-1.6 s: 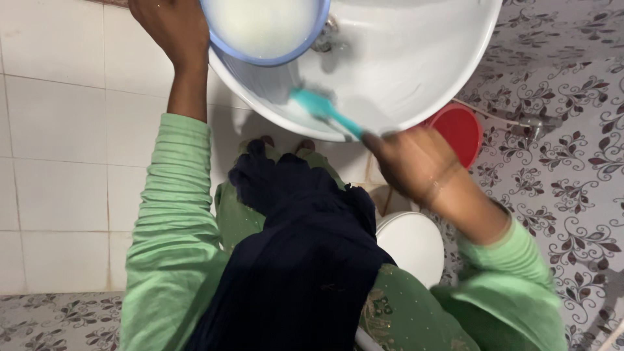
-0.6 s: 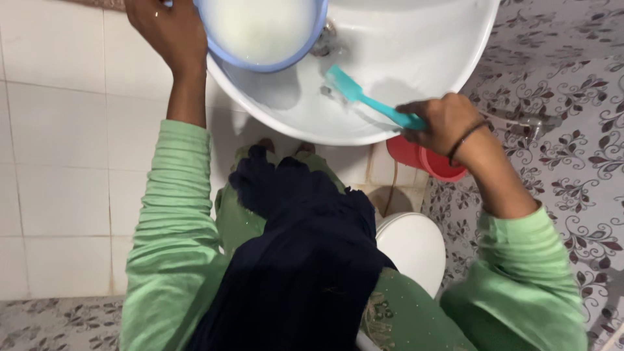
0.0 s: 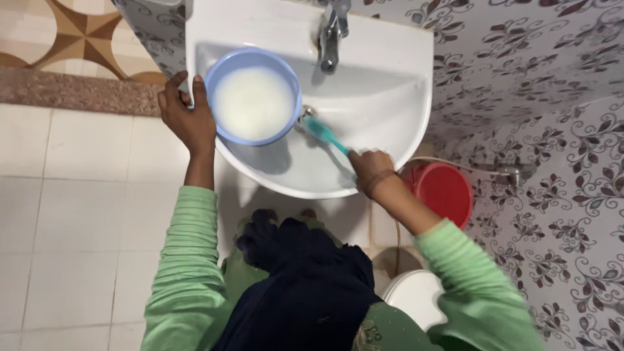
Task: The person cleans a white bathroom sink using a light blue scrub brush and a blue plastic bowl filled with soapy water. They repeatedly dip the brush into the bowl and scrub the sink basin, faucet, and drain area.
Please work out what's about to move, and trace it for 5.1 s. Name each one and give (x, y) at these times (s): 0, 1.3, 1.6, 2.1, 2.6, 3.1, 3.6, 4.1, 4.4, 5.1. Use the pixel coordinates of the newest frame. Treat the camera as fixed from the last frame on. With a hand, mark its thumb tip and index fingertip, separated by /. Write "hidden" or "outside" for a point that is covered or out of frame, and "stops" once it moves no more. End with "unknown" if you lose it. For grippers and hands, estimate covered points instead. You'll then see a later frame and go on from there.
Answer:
teal scrub brush: (338, 144) (355, 160) (325, 130) (321, 134) (333, 123) (338, 123) (331, 147) (328, 154) (312, 159) (349, 158)
right hand: (356, 171)/(351, 152) (375, 180)/(367, 171) (340, 153)/(336, 144) (336, 156)/(335, 151) (341, 149)/(341, 146) (347, 151)/(345, 145) (347, 171)/(341, 161) (343, 167)/(332, 153) (335, 176)/(319, 159) (363, 177)/(354, 165)

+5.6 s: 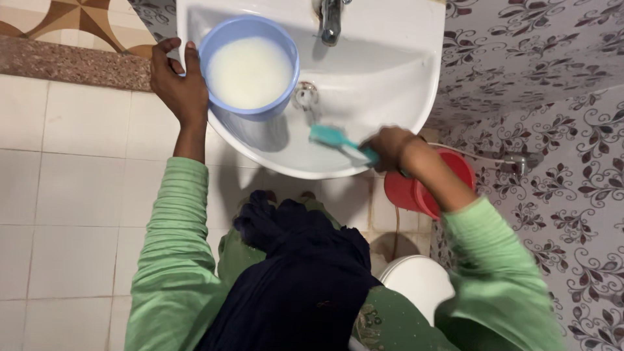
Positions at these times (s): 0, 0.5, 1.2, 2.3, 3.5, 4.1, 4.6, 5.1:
teal scrub brush: (355, 146) (332, 140) (393, 92) (371, 113) (386, 104) (388, 104) (392, 102) (366, 102)
right hand: (376, 164)/(361, 151) (365, 156)/(339, 138) (397, 103)/(387, 95) (385, 121)/(371, 114) (393, 113)/(384, 102) (392, 114)/(382, 103) (388, 115)/(383, 107) (376, 113)/(369, 103)

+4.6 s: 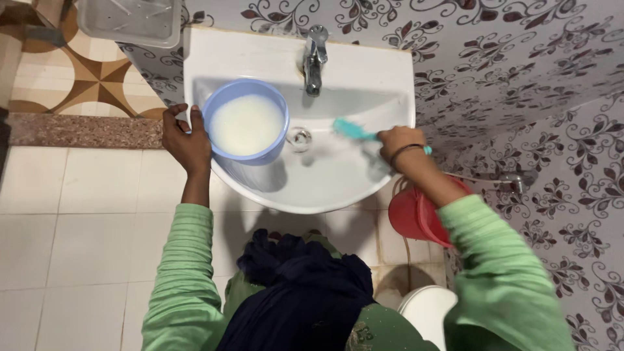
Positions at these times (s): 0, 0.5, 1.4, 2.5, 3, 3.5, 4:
teal scrub brush: (376, 137) (353, 140) (306, 146) (323, 137) (348, 134) (406, 117) (323, 108)
right hand: (375, 149)/(370, 143) (364, 149)/(356, 141) (323, 154)/(312, 142) (339, 146)/(327, 137) (365, 141)/(355, 132) (413, 131)/(409, 127) (338, 114)/(321, 105)

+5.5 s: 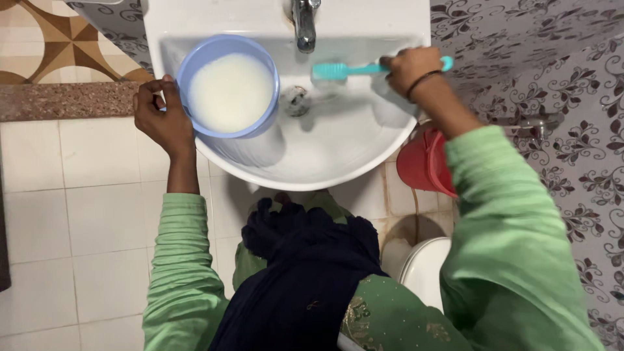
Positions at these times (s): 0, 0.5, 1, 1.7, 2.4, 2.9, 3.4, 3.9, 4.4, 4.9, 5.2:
teal scrub brush: (373, 69) (401, 63) (439, 56) (428, 68) (421, 96) (425, 136) (449, 144) (456, 135) (351, 206) (327, 181) (323, 160)
blue plastic bowl with handle: (228, 86) (223, 83) (222, 80) (226, 83) (231, 86) (227, 76) (217, 75) (221, 82) (233, 88) (244, 94) (239, 90)
left hand: (168, 81)/(168, 93) (161, 78)/(162, 92) (162, 75)/(163, 85) (167, 77)/(167, 90) (171, 76)/(170, 84) (164, 70)/(165, 82) (157, 69)/(167, 71) (160, 81)/(163, 90) unknown
right hand: (390, 75)/(384, 59) (423, 63)/(420, 55) (459, 60)/(458, 51) (433, 80)/(447, 80) (441, 109)/(446, 98) (445, 143)/(462, 139) (474, 161)/(498, 160) (464, 149)/(487, 152) (373, 220)/(389, 216) (348, 197)/(374, 192) (331, 167)/(357, 165)

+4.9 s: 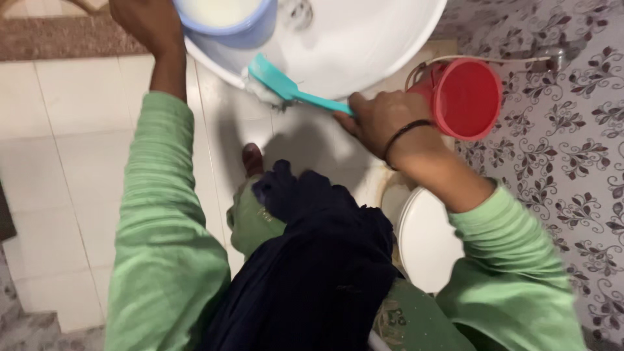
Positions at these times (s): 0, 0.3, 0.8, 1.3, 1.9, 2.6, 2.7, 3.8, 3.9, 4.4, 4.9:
teal scrub brush: (322, 101) (316, 84) (368, 37) (315, 57) (304, 51) (320, 3) (349, 22) (337, 54) (338, 56) (321, 74) (266, 21)
blue plastic bowl with handle: (226, 16) (220, 6) (222, 9) (206, 15) (208, 13) (205, 6) (205, 6) outside outside outside outside
left hand: outside outside outside/(145, 5) outside/(117, 1) outside/(125, 10) outside outside outside/(147, 8) outside/(151, 14) (175, 9)/(175, 9) outside
right hand: (344, 116)/(373, 112) (325, 89)/(354, 88) (393, 64)/(398, 52) (330, 66)/(340, 61) (307, 60)/(330, 60) (326, 7)/(342, 2) (350, 26)/(367, 26) (344, 59)/(364, 64) (346, 60)/(366, 65) (333, 80)/(350, 76) (270, 35)/(287, 38)

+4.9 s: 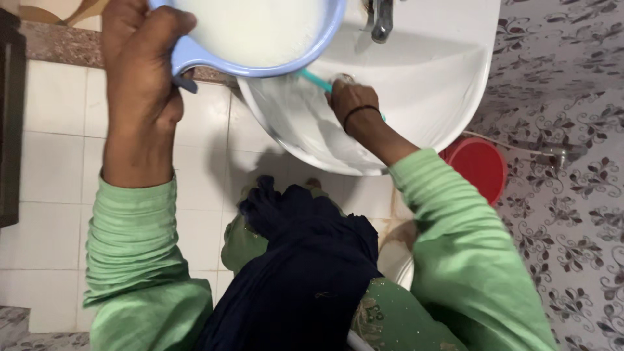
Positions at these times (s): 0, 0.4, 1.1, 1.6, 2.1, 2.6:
teal scrub brush: (323, 85) (317, 68) (332, 132) (314, 120) (304, 100) (289, 104)
blue plastic bowl with handle: (249, 21) (223, 35) (225, 45) (254, 26) outside outside
left hand: (186, 23)/(182, 12) (180, 79)/(163, 75) (189, 90)/(173, 89) (204, 50)/(187, 49) outside outside
right hand: (323, 98)/(337, 102) (319, 75)/(331, 72) (340, 138)/(351, 135) (326, 132)/(336, 129) (323, 118)/(328, 110) (302, 122)/(315, 118)

